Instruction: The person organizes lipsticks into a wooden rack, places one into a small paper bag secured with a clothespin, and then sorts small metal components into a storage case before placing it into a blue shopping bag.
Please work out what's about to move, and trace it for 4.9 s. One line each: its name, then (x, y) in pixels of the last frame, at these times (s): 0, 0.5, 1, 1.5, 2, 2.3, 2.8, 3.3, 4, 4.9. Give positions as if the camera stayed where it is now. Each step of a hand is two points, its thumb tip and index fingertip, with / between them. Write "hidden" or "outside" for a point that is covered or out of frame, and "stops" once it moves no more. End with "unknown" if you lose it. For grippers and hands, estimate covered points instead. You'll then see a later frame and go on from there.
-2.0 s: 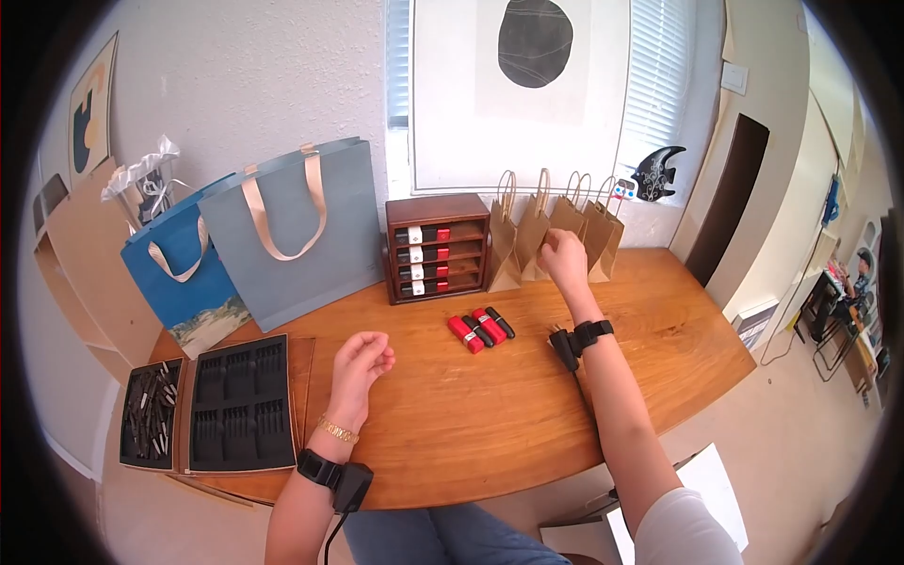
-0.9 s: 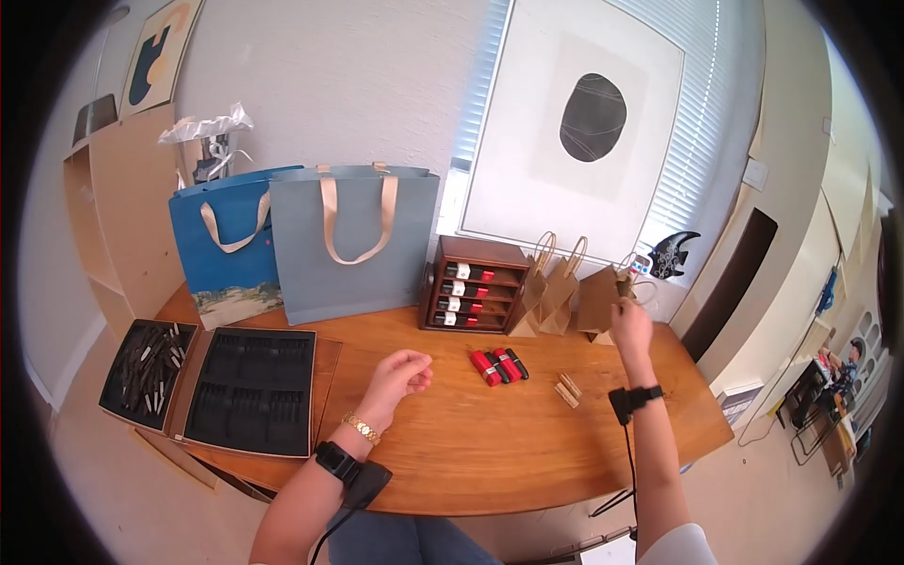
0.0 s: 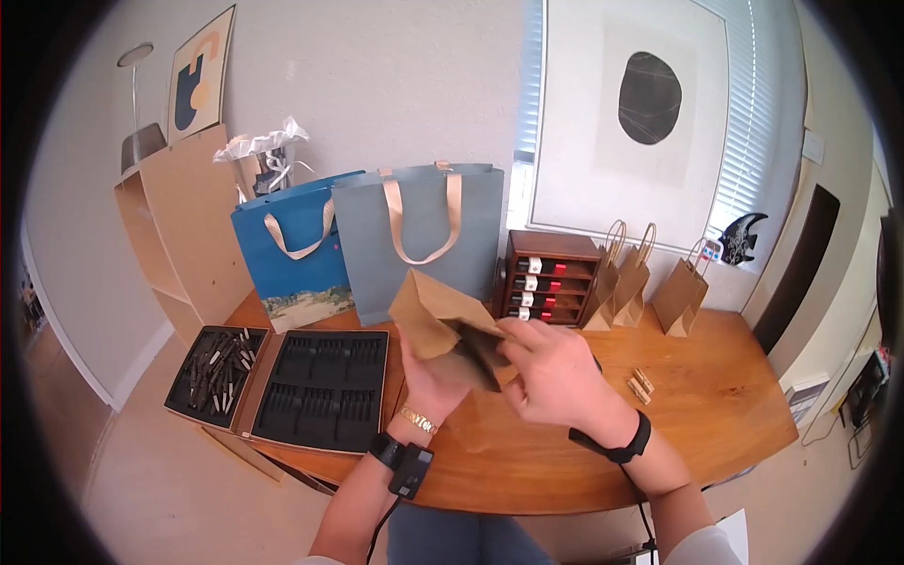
small brown paper bag: (445, 328) (470, 333) (482, 318) (454, 329) (455, 328) (455, 327) (450, 325) (489, 342) (539, 382) (529, 367)
red and black lipstick pair: (563, 362) (563, 362) (563, 362) (563, 362) (547, 356) (540, 371) (549, 344) (533, 359) hidden hidden
left hand: (392, 319)/(453, 300) (426, 321)/(474, 312) (428, 319)/(472, 311) (413, 321)/(450, 317) (410, 319)/(451, 324) (412, 320)/(444, 330) (413, 323)/(451, 324) (464, 336)/(503, 331) (520, 401)/(529, 335) (517, 402)/(511, 330)
right hand: (513, 373)/(509, 350) (498, 360)/(514, 341) (519, 352)/(523, 293) (565, 357)/(570, 355) (554, 369)/(562, 361) (550, 381)/(550, 373) (548, 359)/(527, 335) (527, 364)/(519, 345) (538, 393)/(533, 382) (540, 383)/(529, 377)

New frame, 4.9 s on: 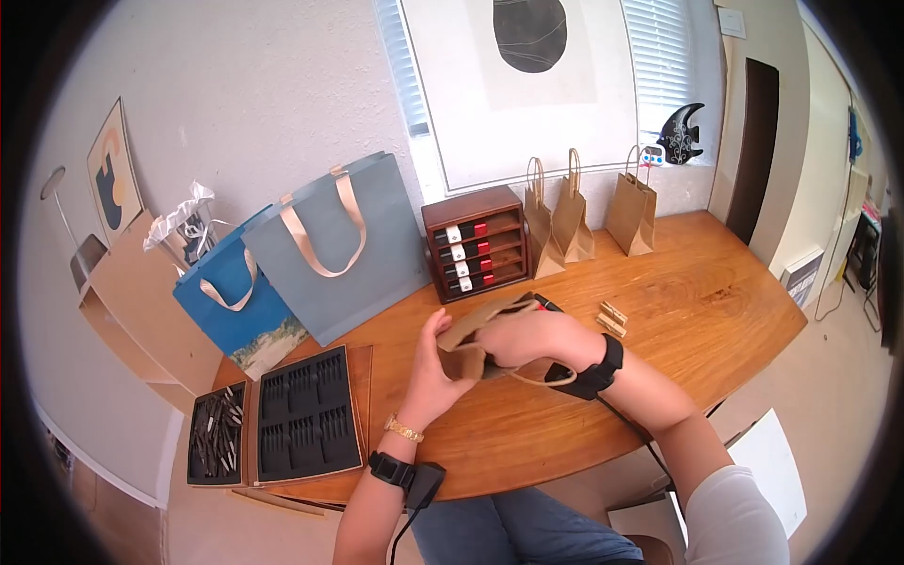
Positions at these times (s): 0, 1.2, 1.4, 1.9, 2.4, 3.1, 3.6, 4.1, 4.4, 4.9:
small brown paper bag: (477, 339) (453, 342) (453, 345) (457, 356) (459, 355) (597, 233) (607, 207) (603, 218) stops
small brown paper bag: (631, 215) (631, 215) (631, 215) (631, 215) (631, 215) hidden hidden (636, 211) (636, 211) (658, 194)
wooden clothespin: (610, 325) (612, 332) (586, 334) (423, 337) (397, 324) (611, 173) (612, 173) hidden hidden hidden
left hand: (478, 376)/(444, 309) (440, 335)/(438, 328) (437, 333)/(436, 327) (444, 337)/(444, 329) (443, 339)/(444, 328) (427, 334)/(429, 331) (440, 342)/(445, 342) (443, 344)/(448, 343) (445, 344)/(449, 344) (440, 332)/(457, 344)
right hand: (490, 353)/(479, 349) (604, 323)/(609, 315) (599, 323)/(604, 315) (448, 308)/(458, 302) (438, 306)/(443, 285) (635, 200)/(641, 218) (619, 196)/(625, 208) (637, 204)/(645, 188) (645, 202)/(650, 197) (684, 197)/(692, 201)

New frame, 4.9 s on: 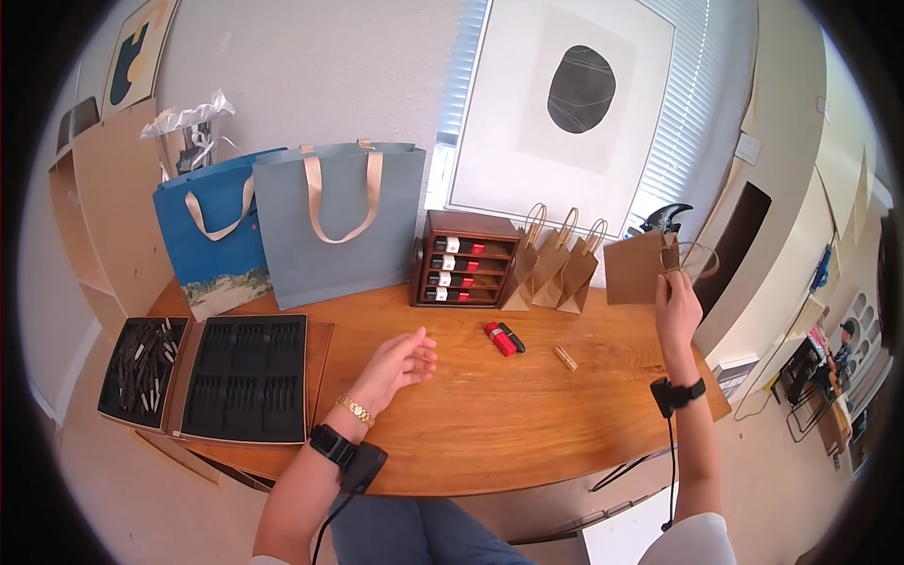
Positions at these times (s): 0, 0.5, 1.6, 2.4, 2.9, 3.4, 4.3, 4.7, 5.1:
small brown paper bag: (640, 268) (414, 307) (383, 308) (383, 302) (409, 311) (463, 345) (467, 355) (451, 336) (444, 338)
red and black lipstick pair: (504, 339) hidden (495, 333) (481, 317) (461, 335) hidden hidden hidden hidden
left hand: (421, 330)/(430, 346) (353, 299)/(426, 297) (341, 301)/(379, 310) (348, 302)/(382, 312) (383, 311)/(412, 314) (426, 348)/(434, 340) (451, 392)/(444, 320) (425, 348)/(422, 324) (417, 333)/(416, 325)
right hand: (662, 277)/(667, 283) (454, 355)/(448, 347) (492, 342)/(501, 324) (486, 336)/(452, 309) (462, 344)/(460, 331) (474, 355)/(468, 348) (452, 368)/(447, 360) (547, 293)/(547, 289) (555, 353)/(561, 349)

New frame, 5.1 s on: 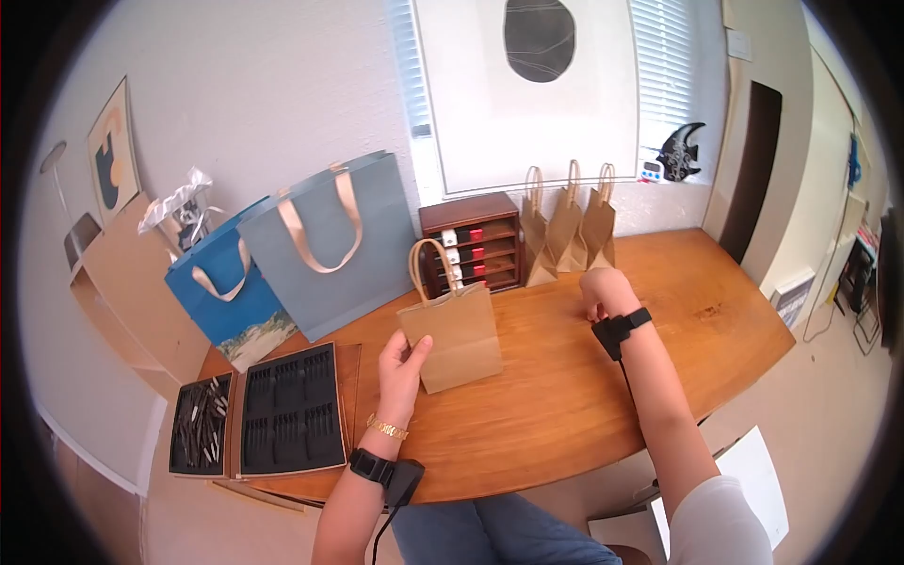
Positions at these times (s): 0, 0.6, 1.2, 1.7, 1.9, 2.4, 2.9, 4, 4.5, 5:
small brown paper bag: (453, 338) (456, 353) (462, 355) (482, 311) (593, 216) (638, 224) (626, 228) stops
wooden clothespin: (593, 314) (448, 318) (438, 321) (479, 245) (625, 166) (656, 193) hidden hidden hidden hidden
open storage case with black slotted trays: (246, 417) (246, 417) (246, 417) (246, 417) (246, 417) (246, 417) (246, 417) (260, 434) (400, 428) (547, 377)
left hand: (428, 338)/(428, 330) (435, 339)/(435, 330) (437, 343)/(436, 334) (428, 335)/(419, 323) (436, 345)/(427, 334) (446, 356)/(440, 348) (449, 352)/(441, 348) (184, 468)/(183, 463) (272, 483)/(263, 477) (405, 459)/(387, 462)
right hand: (592, 320)/(598, 314) (473, 301)/(478, 295) (459, 314)/(455, 297) (508, 278)/(524, 269) (633, 200)/(640, 203) (655, 214)/(657, 219) (582, 272)/(577, 260) (367, 428)/(368, 406) (557, 398)/(556, 379) (666, 336)/(667, 322)

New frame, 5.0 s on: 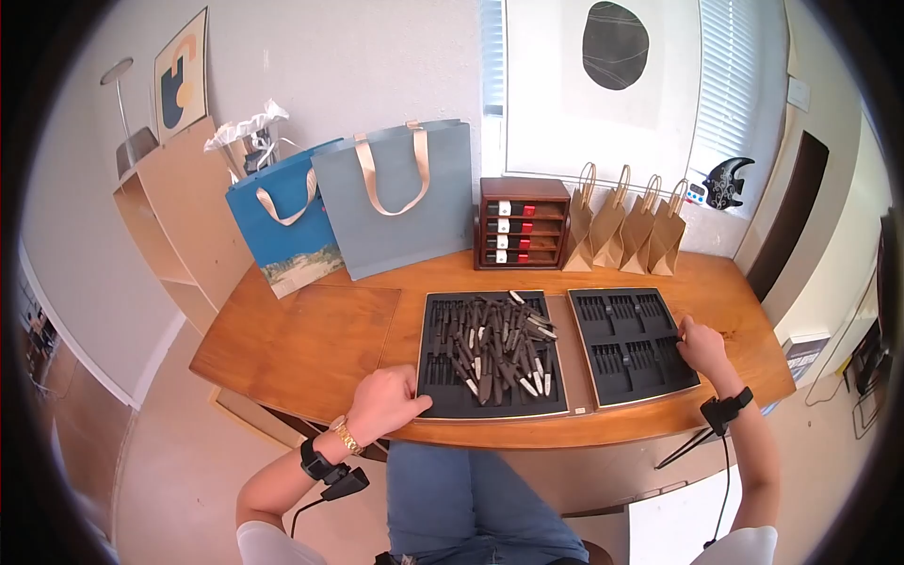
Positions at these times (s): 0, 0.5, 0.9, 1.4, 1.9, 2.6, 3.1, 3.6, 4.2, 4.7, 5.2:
open storage case with black slotted trays: (568, 352) (568, 350) (527, 346) (516, 347) stops
small dark piece with silver tip: hidden hidden hidden hidden (487, 304) (546, 321) stops
small dark piece with silver tip: hidden hidden hidden hidden hidden hidden hidden hidden hidden (481, 305) (552, 311)
left hand: (424, 399)/(406, 398) (439, 286)/(435, 291) (415, 284)/(419, 282) (398, 272)/(402, 272) (390, 275)/(394, 274) stops
right hand: (680, 345)/(684, 332) (681, 343)/(681, 334) (657, 358)/(656, 342) (526, 320)/(527, 316) (491, 313)/(489, 297) (545, 321)/(547, 309) (550, 323)/(546, 306) (547, 326)/(540, 306) (544, 329)/(542, 306) (487, 315)/(490, 302) (546, 308)/(554, 298)

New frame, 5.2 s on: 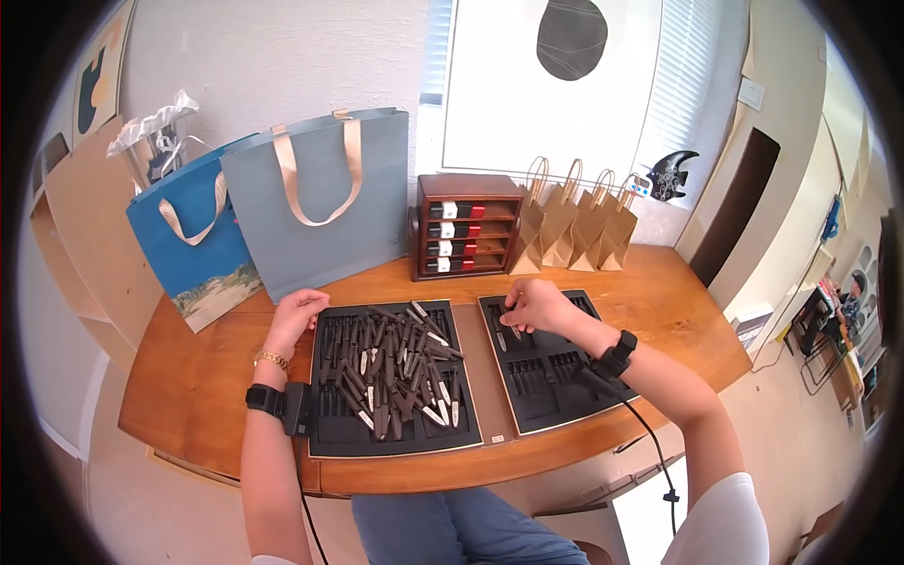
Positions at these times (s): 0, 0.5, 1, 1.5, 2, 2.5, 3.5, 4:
small dark piece with silver tip: hidden hidden hidden hidden hidden hidden (411, 315) (477, 304)
right hand: (503, 320)/(510, 308) (506, 326)/(508, 316) (509, 330)/(505, 315) (511, 343)/(502, 317) (512, 342)/(503, 317) (510, 347)/(500, 316) (437, 318)/(411, 308) (497, 310)/(496, 301)

